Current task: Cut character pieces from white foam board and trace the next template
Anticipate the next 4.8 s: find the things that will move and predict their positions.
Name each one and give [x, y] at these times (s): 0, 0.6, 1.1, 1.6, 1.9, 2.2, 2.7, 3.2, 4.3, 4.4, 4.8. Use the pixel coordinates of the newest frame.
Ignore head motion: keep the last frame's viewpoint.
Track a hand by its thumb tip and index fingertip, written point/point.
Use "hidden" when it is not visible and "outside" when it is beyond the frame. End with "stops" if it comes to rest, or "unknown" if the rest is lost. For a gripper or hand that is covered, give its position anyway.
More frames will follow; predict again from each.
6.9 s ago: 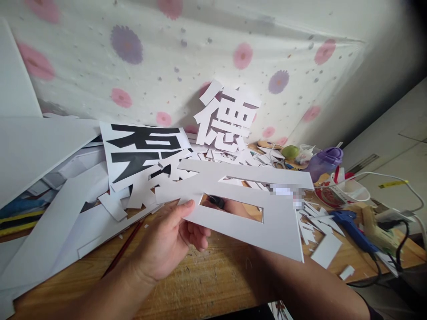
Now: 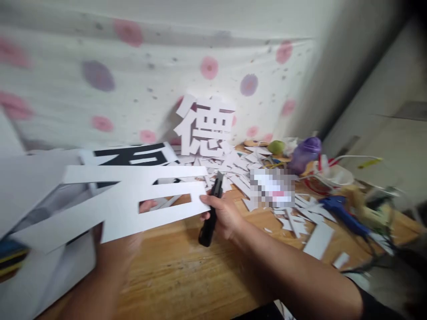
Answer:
white foam board 石 character cutout: [127, 196] [121, 199] [117, 194] [110, 198] [130, 188] [153, 189] [172, 189] [173, 183] [117, 195] [111, 202] [91, 214]
black utility knife: [211, 211] [206, 216] [206, 211] [203, 198] [189, 213] [187, 215] [188, 217] [186, 215] [205, 216] [203, 220] [201, 221]
left hand: [157, 201]/[147, 203] [144, 207]/[144, 213] [180, 226]/[185, 203] [169, 215]/[171, 214] [156, 211]/[154, 222] [162, 212]/[160, 223] [164, 216]/[162, 229] [165, 217]/[164, 225] [173, 210]/[175, 203] [174, 209]/[177, 203] [168, 213]/[172, 202]
right hand: [200, 197]/[206, 196] [192, 204]/[199, 204] [192, 203]/[198, 203] [193, 208]/[197, 195] [193, 224]/[187, 202] [190, 222]/[190, 205] [190, 221]/[194, 223] [190, 221]/[195, 218] [188, 206]/[195, 203] [184, 210]/[192, 207] [182, 218]/[191, 212]

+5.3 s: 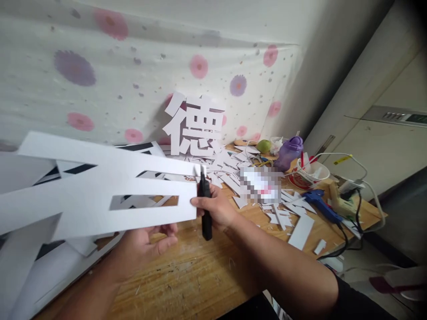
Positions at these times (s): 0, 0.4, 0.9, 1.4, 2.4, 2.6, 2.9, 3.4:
white foam board 石 character cutout: [107, 188] [77, 200] [71, 210] [96, 213] [115, 210] [105, 210] [116, 210] [127, 205]
black utility knife: [205, 204] [209, 196] [197, 232] [196, 237] [196, 238] [195, 238] [196, 239] [198, 239]
left hand: [176, 234]/[174, 227] [153, 211]/[160, 216] [149, 208]/[155, 216] [155, 214]/[158, 209] [157, 211]/[159, 203] [156, 211]/[162, 202] [158, 212]/[159, 201] [159, 211]/[160, 204]
right hand: [189, 202]/[196, 198] [196, 189]/[194, 178] [177, 220]/[175, 216] [173, 219]/[183, 231] [171, 213]/[175, 225] [170, 216]/[173, 226] [171, 213]/[175, 225] [174, 214]/[175, 225]

